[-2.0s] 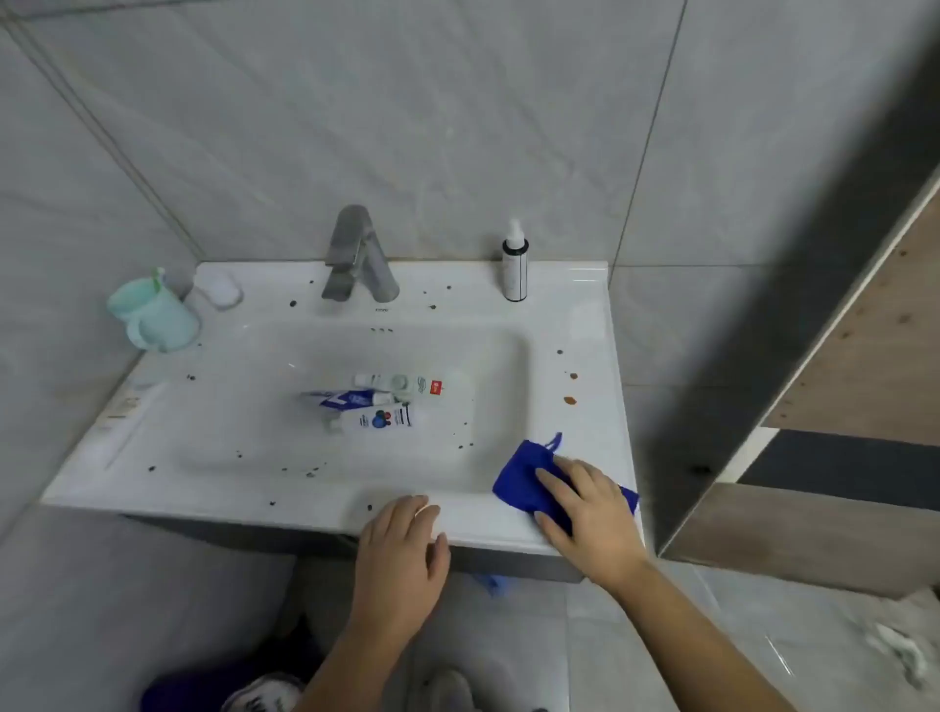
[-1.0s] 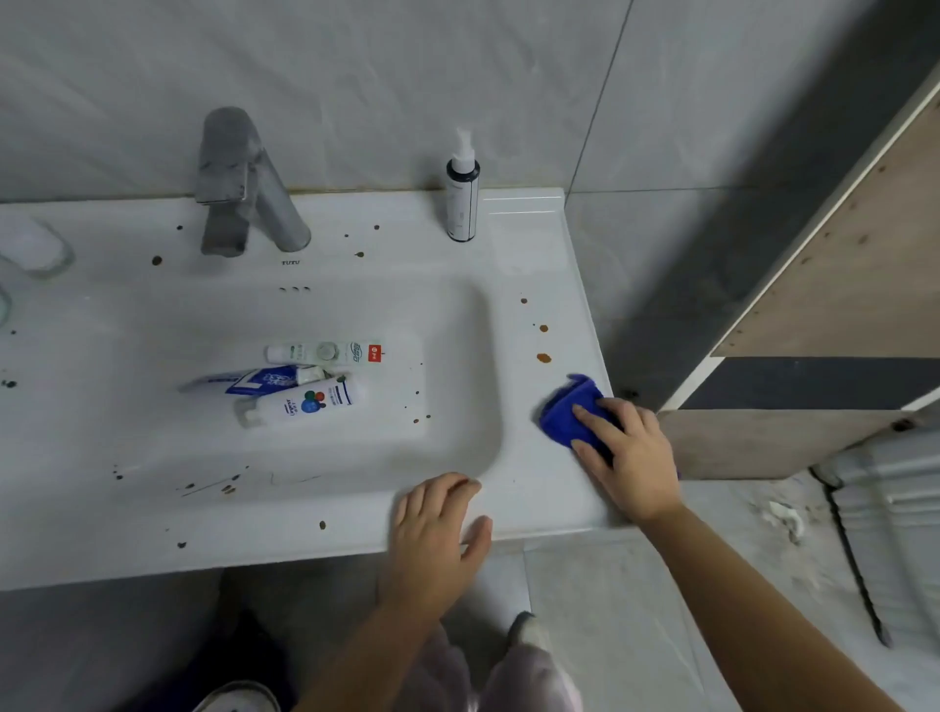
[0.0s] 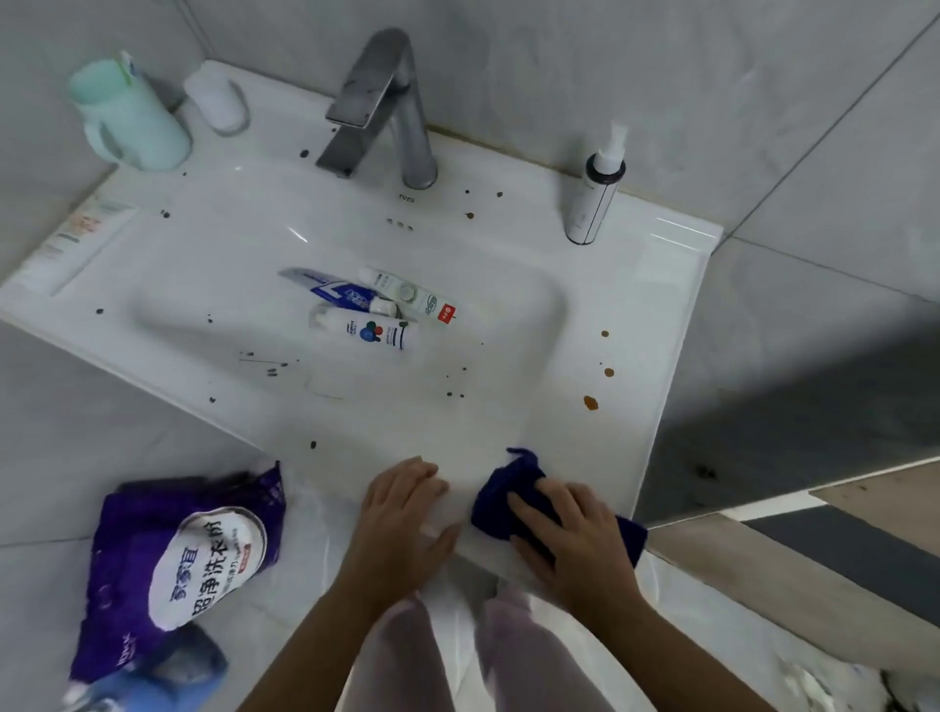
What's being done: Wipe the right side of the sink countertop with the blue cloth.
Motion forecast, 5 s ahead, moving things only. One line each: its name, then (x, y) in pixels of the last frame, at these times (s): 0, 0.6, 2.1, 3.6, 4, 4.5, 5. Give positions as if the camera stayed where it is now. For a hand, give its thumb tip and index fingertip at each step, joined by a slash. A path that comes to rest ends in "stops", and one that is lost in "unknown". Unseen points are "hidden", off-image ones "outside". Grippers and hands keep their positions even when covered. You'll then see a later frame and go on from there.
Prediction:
blue cloth: (517, 498) (479, 497) (563, 504) (608, 341) (594, 347) (602, 334) (597, 384)
left hand: (460, 521)/(446, 485) (333, 513)/(328, 489) (521, 456)/(510, 421) (492, 487)/(476, 473) stops
right hand: (520, 529)/(513, 497) (461, 519)/(476, 489) (557, 536)/(568, 500) (603, 360)/(603, 337) (591, 365)/(590, 340) (594, 345)/(602, 320) (591, 410)/(603, 383)

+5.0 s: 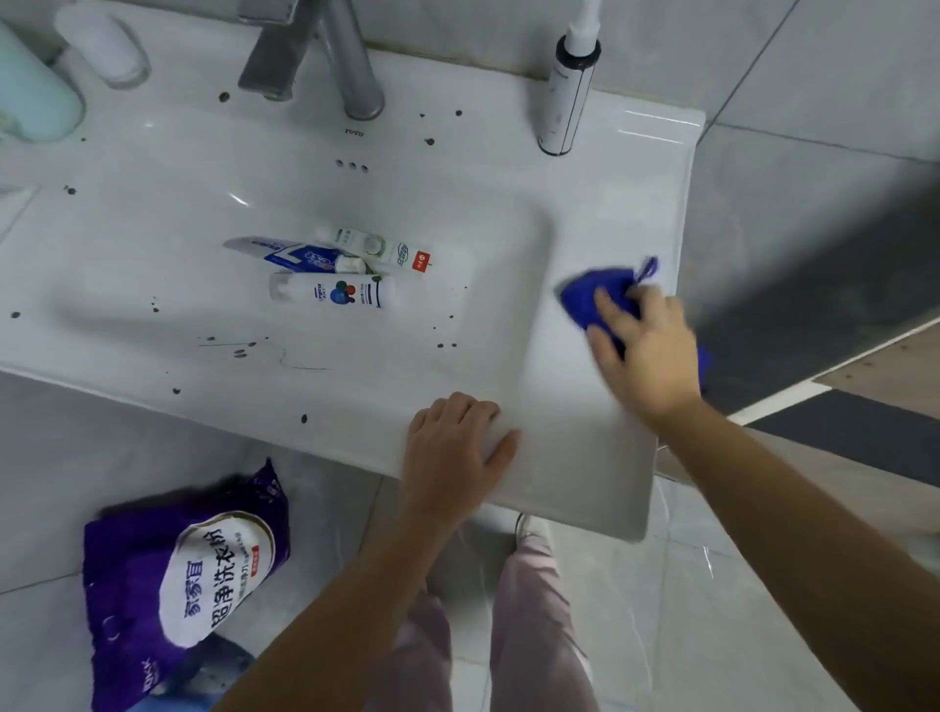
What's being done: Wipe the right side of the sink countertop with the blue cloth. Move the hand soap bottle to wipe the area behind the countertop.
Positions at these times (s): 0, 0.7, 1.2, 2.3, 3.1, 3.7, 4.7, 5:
blue cloth: (602, 298) (568, 390) (566, 441) (578, 346) (544, 360) (626, 162) (597, 146) (613, 154)
white hand soap bottle with black collar: (568, 88) (568, 88) (568, 88) (568, 88) (568, 88) (568, 88) (500, 125) (522, 186)
left hand: (510, 427)/(490, 419) (354, 493)/(354, 459) (355, 503)/(360, 467) (514, 423)/(502, 404) (514, 417)/(500, 407) (548, 226)/(519, 209) (528, 138)/(509, 102) (555, 203)/(533, 169)
right hand: (600, 326)/(607, 296) (547, 413)/(565, 382) (540, 458)/(565, 432) (586, 366)/(575, 337) (552, 388)/(535, 360) (620, 184)/(625, 164) (584, 171)/(590, 150) (606, 179)/(611, 154)

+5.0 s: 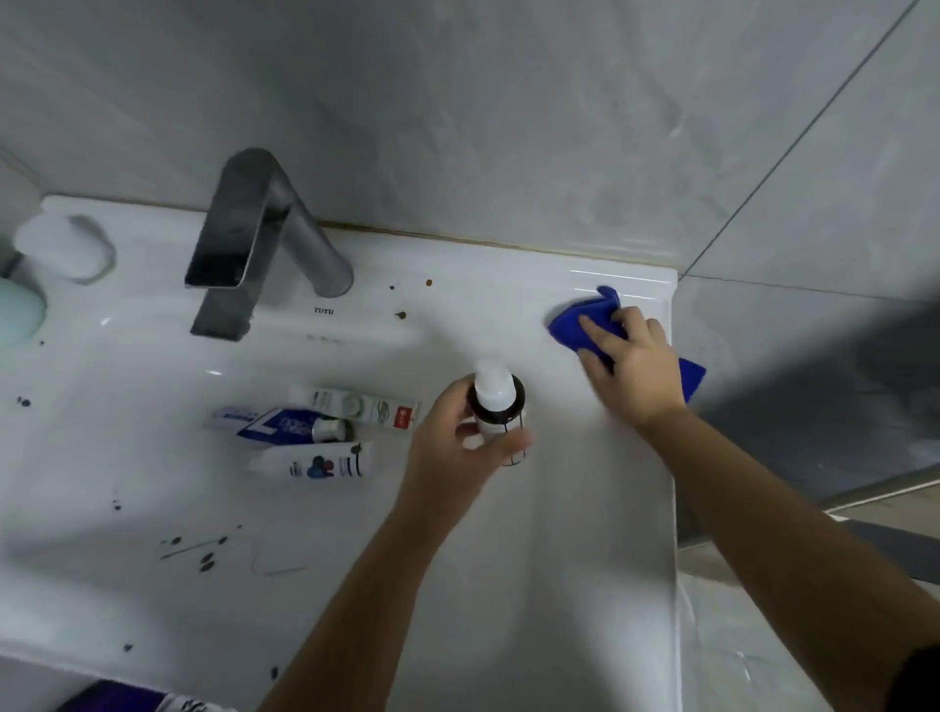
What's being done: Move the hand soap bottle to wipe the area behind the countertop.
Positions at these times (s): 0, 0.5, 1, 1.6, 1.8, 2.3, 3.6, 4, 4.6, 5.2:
blue cloth: (590, 323) (587, 405) (583, 386) (620, 307) (641, 292) (644, 272) (509, 337) (471, 282) (384, 274) (370, 279)
white hand soap bottle with black collar: (499, 411) (611, 573) (592, 584) (590, 547) (590, 547) (590, 547) hidden hidden hidden hidden
left hand: (537, 436)/(509, 394) (653, 615)/(637, 540) (605, 629)/(596, 518) (553, 359)/(531, 325) (550, 354)/(534, 319) (554, 357)/(534, 320) (474, 374)/(440, 340) (417, 377)/(384, 340) (399, 378)/(364, 337) (398, 376)/(363, 329)
right hand: (586, 350)/(588, 322) (593, 442)/(587, 404) (593, 412)/(584, 379) (616, 329)/(621, 306) (634, 315)/(646, 288) (635, 289)/(645, 263) (515, 359)/(505, 331) (480, 307)/(473, 281) (386, 284)/(388, 276) (375, 299)/(375, 291)

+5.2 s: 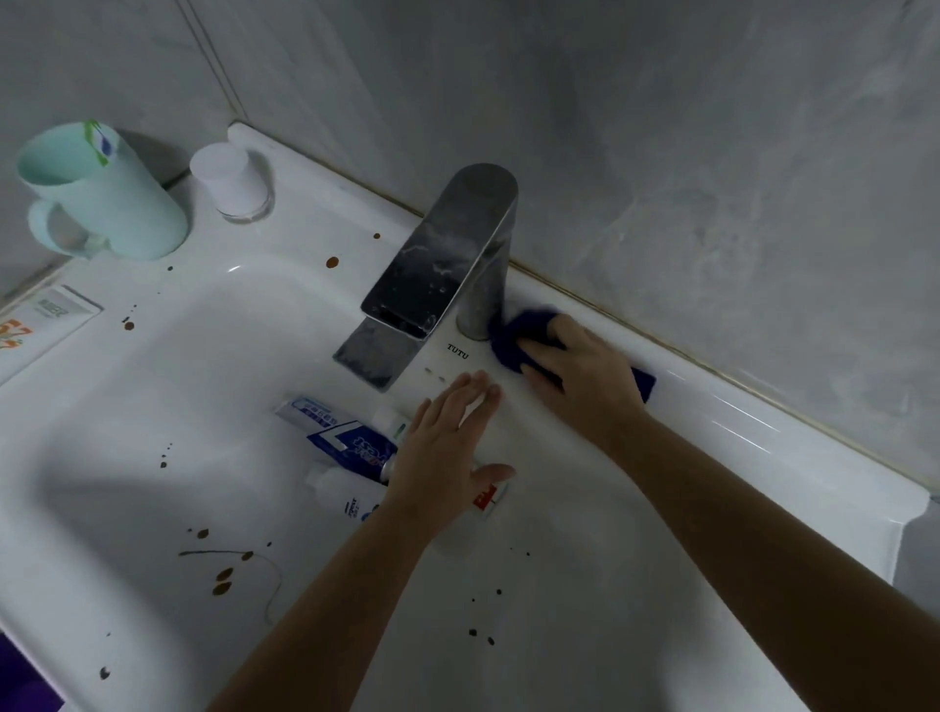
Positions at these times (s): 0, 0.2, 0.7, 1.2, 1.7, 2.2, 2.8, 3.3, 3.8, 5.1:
blue cloth: (529, 338) (542, 349) (524, 324) (505, 386) (558, 419) (541, 378) (531, 364) (615, 325) (666, 355) (797, 491)
left hand: (514, 460)/(491, 384) (514, 461)/(495, 378) (515, 464)/(493, 375) (472, 495)/(450, 447) (481, 484)/(460, 435) (505, 447)/(482, 390) (506, 450)/(483, 391) (528, 444)/(518, 380) (532, 447)/(516, 375) (589, 469)/(577, 415)
right hand: (528, 365)/(525, 349) (540, 371)/(539, 352) (519, 342)/(522, 324) (505, 411)/(496, 385) (564, 458)/(553, 422) (541, 404)/(539, 376) (531, 390)/(529, 363) (610, 354)/(617, 323) (653, 384)/(665, 359) (772, 509)/(790, 486)

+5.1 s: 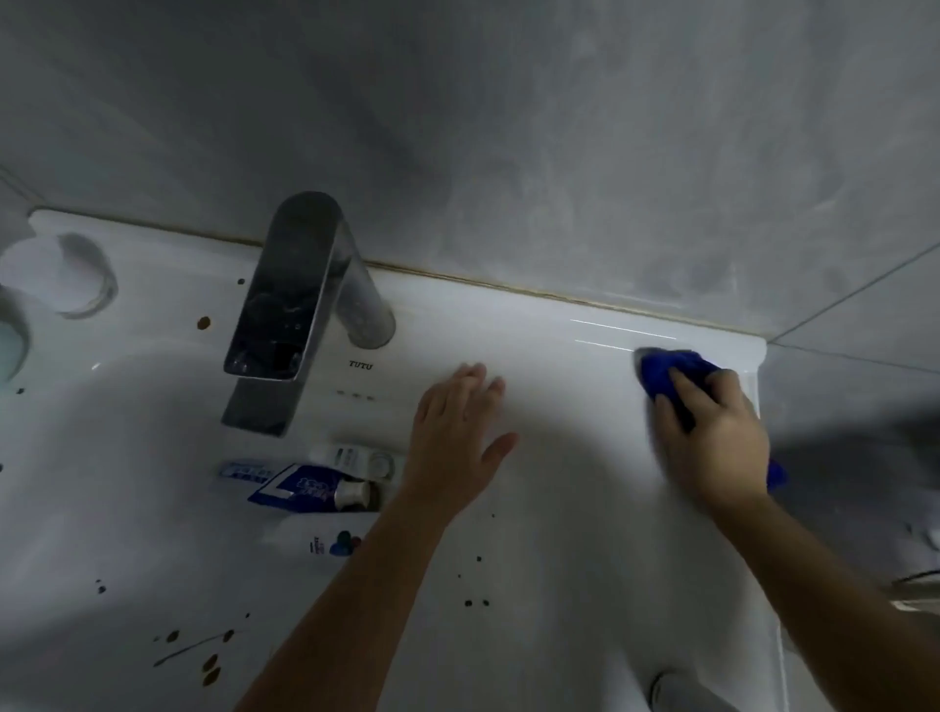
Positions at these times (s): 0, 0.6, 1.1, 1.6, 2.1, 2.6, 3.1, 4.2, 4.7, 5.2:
blue cloth: (676, 377) (643, 328) (730, 388) (682, 459) (740, 542) outside outside outside outside outside
left hand: (512, 424)/(490, 381) (516, 422)/(496, 377) (536, 416)/(493, 382) (581, 442)/(562, 399) (601, 584)/(582, 521) outside outside outside outside outside
right hand: (661, 399)/(671, 376) (622, 348)/(629, 327) (721, 408)/(724, 385) (675, 486)/(670, 456) (735, 571)/(729, 534) outside outside outside outside outside

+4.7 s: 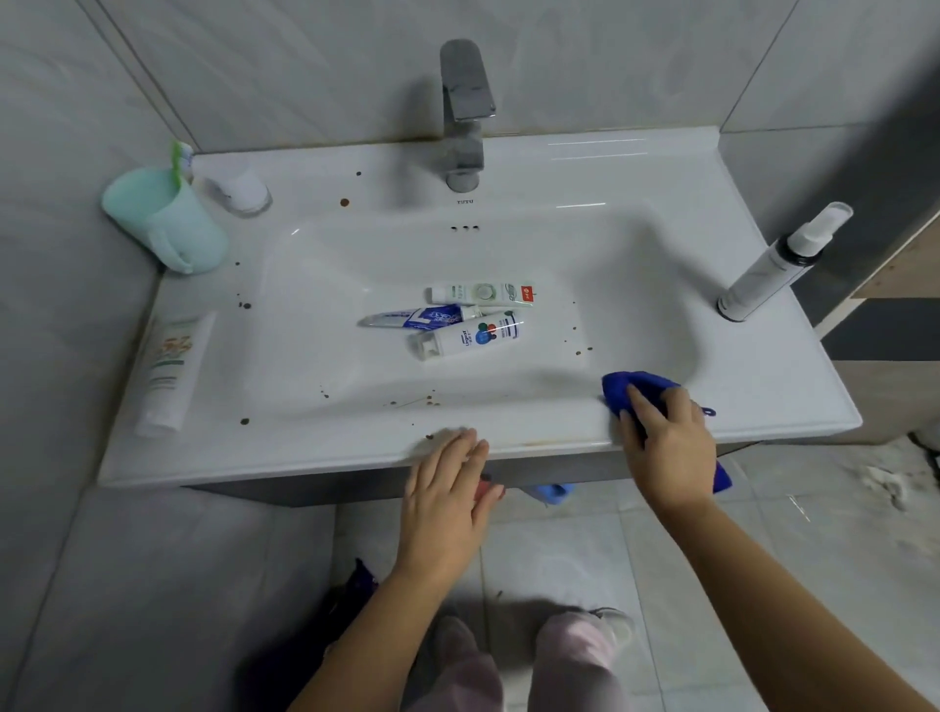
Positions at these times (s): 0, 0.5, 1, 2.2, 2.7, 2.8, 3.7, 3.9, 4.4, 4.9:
blue cloth: (640, 395) (555, 401) (542, 400) (577, 417) (474, 433) (374, 438) (619, 422) (580, 428) (390, 435) (295, 431)
left hand: (497, 479)/(481, 446) (370, 474)/(354, 453) (367, 479)/(352, 450) (503, 460)/(477, 415) (355, 481)/(330, 456) (350, 488)/(321, 456) (428, 491)/(404, 455) (449, 488)/(429, 455) (341, 504)/(311, 484) (279, 516)/(236, 507)
right hand: (631, 409)/(639, 393) (547, 416)/(557, 400) (532, 419)/(541, 400) (571, 439)/(569, 417) (475, 461)/(468, 440) (372, 464)/(371, 443) (617, 453)/(620, 423) (574, 450)/(576, 427) (390, 462)/(386, 442) (304, 461)/(294, 440)

